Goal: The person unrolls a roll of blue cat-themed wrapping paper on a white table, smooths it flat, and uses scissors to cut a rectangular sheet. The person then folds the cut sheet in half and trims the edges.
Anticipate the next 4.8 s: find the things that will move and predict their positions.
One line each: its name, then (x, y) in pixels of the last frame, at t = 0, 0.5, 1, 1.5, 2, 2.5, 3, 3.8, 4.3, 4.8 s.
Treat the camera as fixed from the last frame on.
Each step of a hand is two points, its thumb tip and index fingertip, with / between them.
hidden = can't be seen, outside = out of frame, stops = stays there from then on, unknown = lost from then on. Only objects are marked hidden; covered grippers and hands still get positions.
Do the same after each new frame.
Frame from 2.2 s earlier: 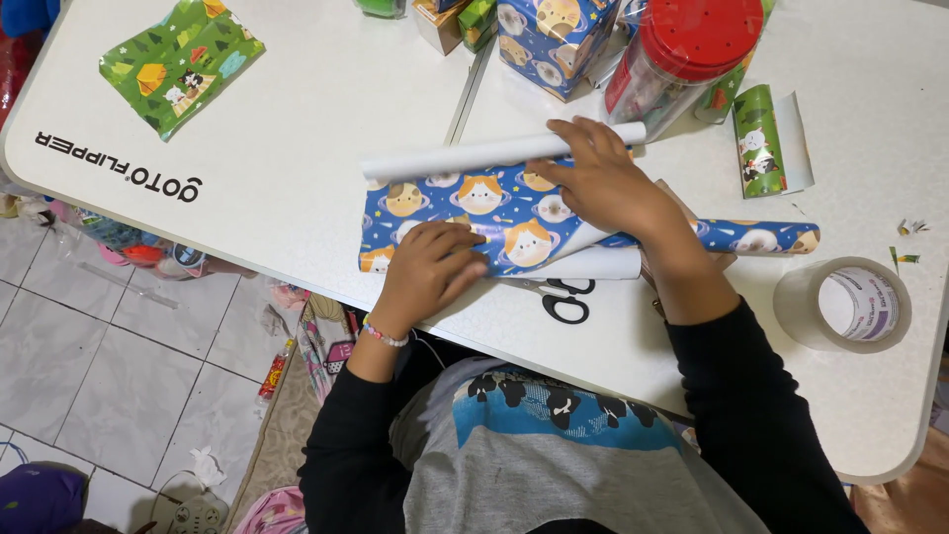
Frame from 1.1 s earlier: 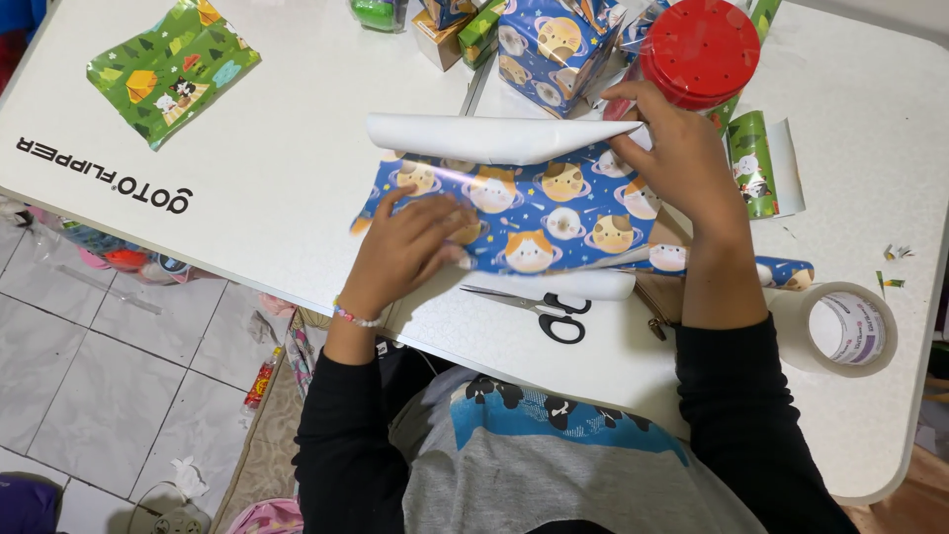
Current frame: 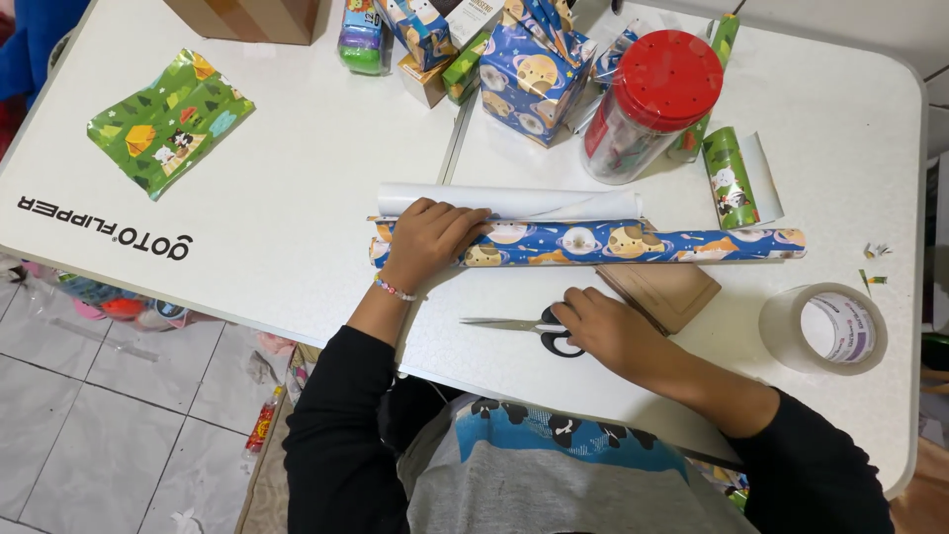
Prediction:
blue cat-print wrapping paper roll: (571, 237) (557, 239) (559, 233) (555, 238) (534, 227) (493, 218) (477, 218) (500, 239) (523, 269) (521, 263)
black-handled scissors: (534, 326) (543, 323) (569, 307) (595, 303) (555, 269) (525, 251) (526, 248) (516, 250) (556, 274) (554, 269)
left hand: (488, 224)/(481, 215) (471, 223)/(462, 217) (467, 220)/(465, 212) (464, 222)/(463, 215) (455, 220)/(463, 209) (426, 196)/(427, 190) (421, 200)/(418, 195) (450, 222)/(449, 213) (493, 247)/(500, 207) (495, 250)/(499, 204)
right hand: (572, 346)/(558, 316) (575, 339)/(545, 310) (583, 349)/(576, 297) (615, 330)/(601, 301) (571, 305)/(568, 263) (536, 296)/(544, 245) (548, 288)/(545, 251) (522, 294)/(529, 258) (576, 281)/(554, 275) (567, 296)/(552, 284)

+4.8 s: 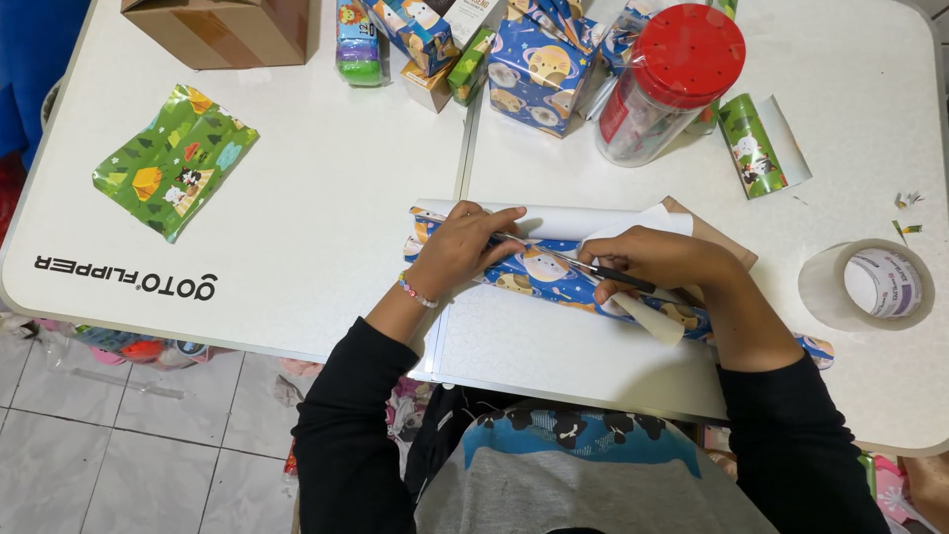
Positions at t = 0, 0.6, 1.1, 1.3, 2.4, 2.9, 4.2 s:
blue cat-print wrapping paper roll: (552, 266) (540, 269) (474, 219) (449, 206) (442, 214) (447, 237) (453, 227)
black-handled scissors: (584, 267) (572, 268) (588, 319) (588, 295) (559, 295) stops
left hand: (523, 255)/(522, 210) (515, 255)/(518, 211) (413, 179)/(410, 170) (382, 181)/(385, 170) (399, 240)/(402, 183) (381, 236)/(405, 210) (398, 232)/(410, 230)
right hand: (600, 291)/(582, 281) (590, 292)/(579, 282) (599, 350)/(603, 312) (590, 318)/(601, 282) (518, 235)/(533, 237) (527, 245)/(524, 229) (486, 218)/(478, 195)

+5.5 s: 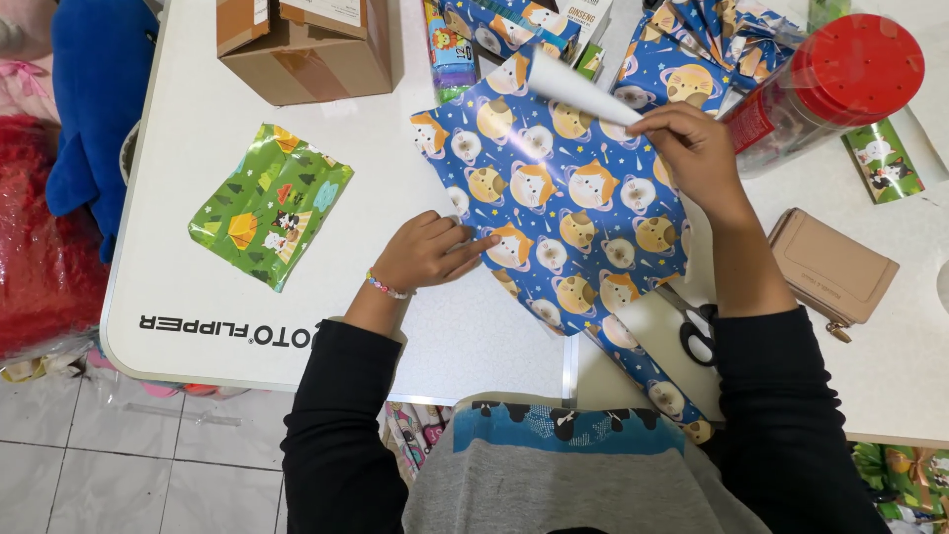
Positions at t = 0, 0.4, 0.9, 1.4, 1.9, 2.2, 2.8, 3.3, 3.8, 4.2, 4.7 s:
blue cat-print wrapping paper roll: (564, 211) (563, 206) (565, 206) (563, 209) (556, 213) (548, 211) (528, 239) (449, 178) (404, 192) (465, 257) (457, 247)
left hand: (481, 251)/(496, 236) (488, 244)/(485, 213) (472, 221)/(465, 197) (460, 212)/(459, 207) (454, 227)/(455, 215) (440, 216)/(441, 210) (426, 197)/(409, 178) (268, 110)/(253, 101) (269, 228)/(294, 194) (404, 258)/(410, 248) (409, 271)/(430, 258)
right hand: (650, 132)/(639, 129) (652, 126)/(646, 123) (651, 130)/(648, 125) (655, 131)/(649, 126) (657, 189)/(632, 168) (647, 190)/(638, 179) (641, 243)/(643, 234) (572, 142)/(592, 118) (571, 217)/(584, 198) (597, 260)/(590, 254) (597, 271)/(587, 259)

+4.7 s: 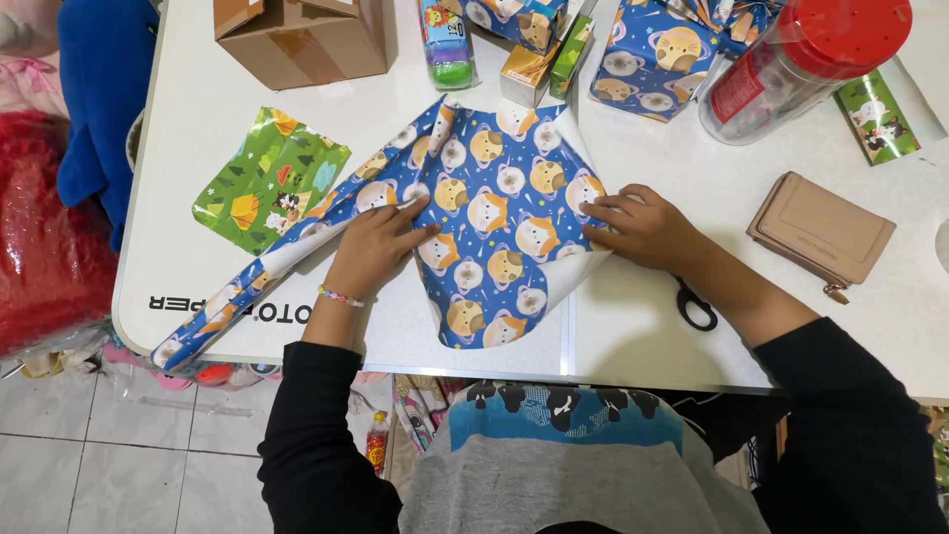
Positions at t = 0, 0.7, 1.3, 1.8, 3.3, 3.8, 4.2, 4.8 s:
blue cat-print wrapping paper roll: (460, 220) (456, 179) (464, 160) (473, 155) (484, 185) (483, 177) (478, 186) (476, 184)
left hand: (413, 244)/(433, 230) (424, 214)/(399, 210) (566, 215)/(589, 188) (571, 210)/(597, 186) (561, 266)/(589, 258) (555, 258)/(586, 256) (573, 257)/(589, 239) (577, 255)/(580, 194)
right hand: (599, 243)/(589, 230) (582, 204)/(607, 188) (604, 196)/(611, 163) (598, 214)/(607, 171) (604, 205)/(617, 169) (616, 199)/(639, 184) (595, 182)/(617, 157) (598, 189)/(595, 165)

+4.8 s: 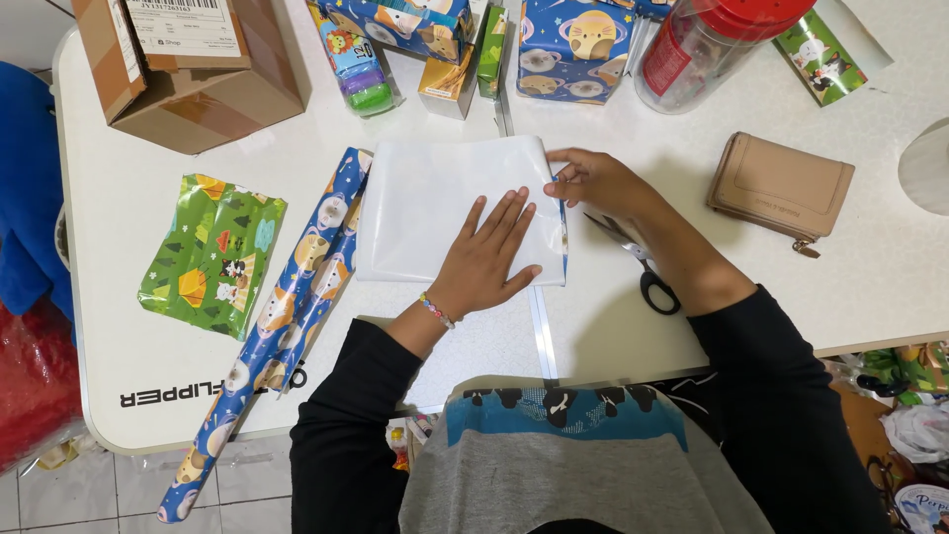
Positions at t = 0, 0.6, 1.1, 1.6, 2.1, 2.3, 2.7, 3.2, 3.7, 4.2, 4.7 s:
blue cat-print wrapping paper roll: (424, 215) (431, 219) (435, 214) (438, 202) (438, 199) stops
left hand: (539, 267)/(529, 206) (541, 272)/(538, 211) (546, 280)/(563, 236) (542, 276)/(560, 247) (544, 268)/(565, 253) (552, 284)/(565, 262) (548, 312)/(559, 280) (548, 312)/(558, 276) (548, 314)/(557, 280) stops
right hand: (548, 193)/(541, 168) (556, 197)/(567, 171) (565, 200)/(579, 156) (566, 202)/(579, 128) (566, 198)/(577, 126) (564, 197)/(575, 125) (566, 197)/(575, 127) (565, 196)/(578, 127) (577, 194)/(586, 121) stops

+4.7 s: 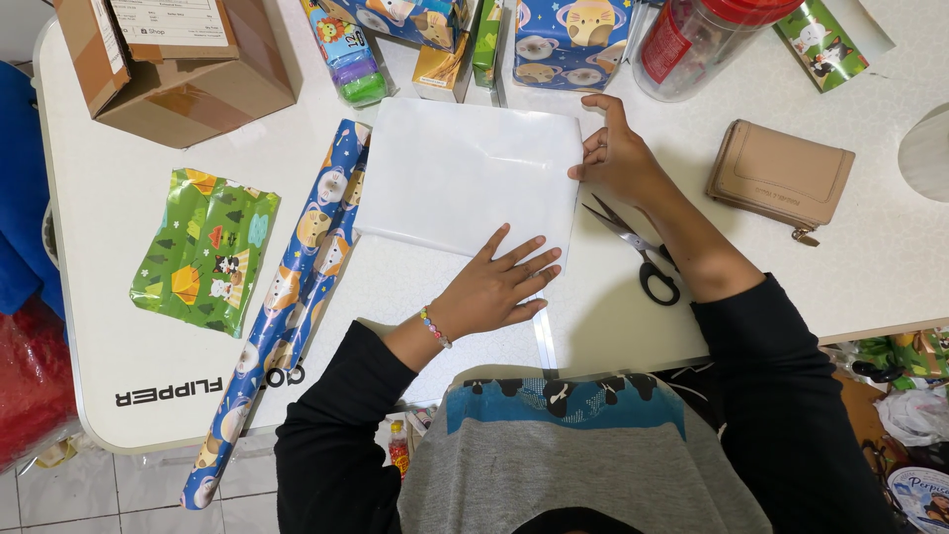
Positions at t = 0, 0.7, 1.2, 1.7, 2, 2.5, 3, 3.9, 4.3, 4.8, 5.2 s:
blue cat-print wrapping paper roll: (433, 184) (429, 187) (423, 190) (426, 186) (426, 187) (435, 191) (442, 196) (458, 191) stops
left hand: (545, 306)/(554, 275) (542, 302)/(551, 279) (539, 298)/(548, 274) (534, 300)/(542, 275) (534, 298)/(544, 273) (555, 295)/(563, 268) (556, 289)/(569, 263) (415, 225)/(391, 201) (385, 220)/(375, 238) (383, 221)/(365, 231) (434, 220)/(416, 207)
right hand: (572, 175)/(586, 103) (567, 177)/(575, 103) (563, 248)/(557, 229) (565, 284)/(554, 279) (556, 293)/(550, 278) (588, 291)/(565, 277) (585, 285)/(574, 266) (603, 288)/(571, 269) stops

